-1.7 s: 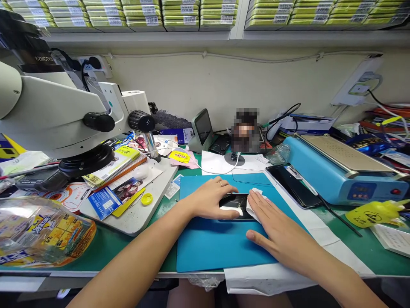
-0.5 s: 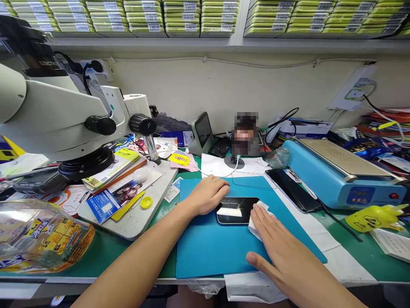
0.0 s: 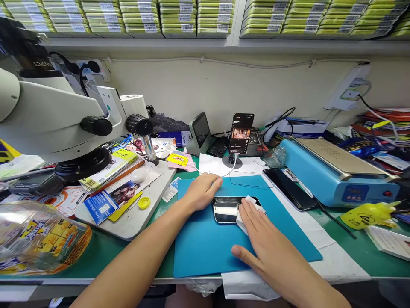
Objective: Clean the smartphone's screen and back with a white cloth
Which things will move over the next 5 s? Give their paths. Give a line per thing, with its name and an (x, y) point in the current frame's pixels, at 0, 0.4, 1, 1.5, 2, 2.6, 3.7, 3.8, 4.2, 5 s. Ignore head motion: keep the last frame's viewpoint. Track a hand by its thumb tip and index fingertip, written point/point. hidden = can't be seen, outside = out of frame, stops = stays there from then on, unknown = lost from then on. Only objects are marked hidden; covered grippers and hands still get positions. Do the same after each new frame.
white cloth: (249, 215) (238, 203) (231, 205) (231, 214) (227, 217) (223, 213) (229, 206) (245, 204) (263, 223) (225, 201)
left hand: (221, 179)/(223, 185) (218, 178)/(220, 186) (219, 181)/(215, 190) (219, 184)/(218, 189) (219, 184)/(219, 188) (208, 166)/(215, 178) (207, 166)/(215, 178) (207, 166)/(215, 178) (211, 168)/(216, 181) (213, 169)/(218, 181)
right hand: (232, 245)/(237, 206) (221, 229)/(229, 197) (212, 234)/(221, 199) (211, 251)/(219, 208) (205, 255)/(214, 210) (201, 247)/(211, 204) (215, 231)/(219, 197) (228, 229)/(231, 196) (251, 255)/(252, 210) (204, 231)/(215, 196)

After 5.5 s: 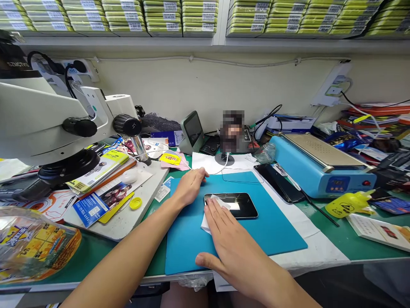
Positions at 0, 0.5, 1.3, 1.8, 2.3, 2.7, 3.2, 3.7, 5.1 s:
white cloth: (213, 212) (251, 215) (215, 199) (215, 211) (208, 200) (211, 201) (215, 215) (212, 205) (233, 206)
right hand: (196, 255)/(202, 207) (242, 245)/(241, 204) (193, 234)/(204, 195) (212, 216)/(210, 206) (208, 197)/(212, 206) (195, 206)/(210, 210) (200, 212)/(215, 220) (200, 202)/(211, 208) (225, 205)/(230, 210)

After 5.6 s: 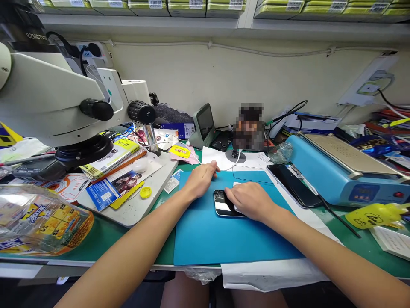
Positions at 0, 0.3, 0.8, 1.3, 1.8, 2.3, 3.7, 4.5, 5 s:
white cloth: (238, 196) (213, 196) (254, 205) (253, 198) (258, 201) (258, 206) (250, 198) (251, 201) (244, 201)
left hand: (216, 160)/(222, 174) (214, 159)/(221, 173) (217, 162)/(222, 175) (220, 165)/(224, 179) (220, 165)/(224, 180) (221, 165)/(224, 179) (221, 166)/(224, 180) (222, 167)/(223, 180) (233, 169)/(235, 164)
right hand: (227, 190)/(234, 199) (208, 195)/(212, 202) (242, 200)/(250, 211) (244, 191)/(253, 206) (249, 193)/(258, 208) (248, 195)/(255, 208) (248, 194)/(250, 201) (242, 193)/(250, 205) (237, 196)/(244, 208)

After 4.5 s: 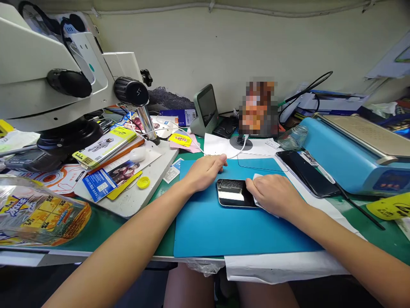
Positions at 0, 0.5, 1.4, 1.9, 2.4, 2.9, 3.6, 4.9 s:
white cloth: (258, 190) (250, 190) (253, 195) (251, 189) (225, 185) (232, 186) (222, 197) (218, 194)
left hand: (226, 153)/(228, 168) (238, 156)/(241, 150) (239, 114)/(249, 100) (228, 165)/(229, 172) (216, 154)/(223, 157) stops
right hand: (248, 182)/(257, 194) (242, 185)/(250, 198) (245, 188)/(251, 198) (240, 184)/(249, 196) (216, 181)/(225, 191) (221, 176)/(230, 186) (211, 182)/(219, 190) (212, 180)/(217, 189)

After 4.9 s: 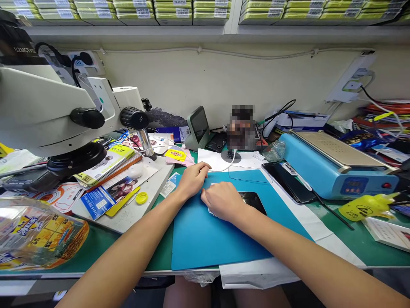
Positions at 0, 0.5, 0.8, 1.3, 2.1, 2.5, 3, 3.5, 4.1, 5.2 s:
white cloth: (211, 205) (211, 201) (212, 200) (217, 200) (219, 207) (218, 204) (215, 202) (236, 195) (240, 196) (251, 204)
left hand: (207, 167)/(213, 170) (207, 168)/(213, 170) (207, 168)/(213, 170) (208, 168)/(213, 171) (209, 168)/(214, 171) (209, 169)/(214, 172) (210, 168)/(214, 171) (209, 170)/(213, 172) (210, 169)/(215, 171) (234, 185)/(234, 183)
right hand: (205, 192)/(211, 201) (206, 192)/(211, 200) (206, 192)/(213, 199) (210, 194)/(215, 200) (209, 196)/(214, 203) (210, 195)/(215, 202) (207, 194)/(214, 203) (230, 188)/(234, 195) (231, 191)/(235, 197) (249, 178)/(254, 195)

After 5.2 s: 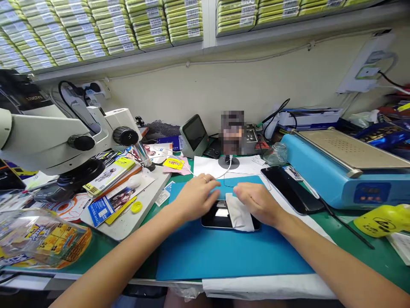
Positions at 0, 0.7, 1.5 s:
white cloth: (239, 213) (227, 227) (230, 218)
left hand: (221, 193)/(224, 190) (225, 226)/(231, 224) (226, 207)/(232, 204)
right hand: (235, 186)/(244, 204) (227, 201)/(227, 202) (227, 217)/(214, 205)

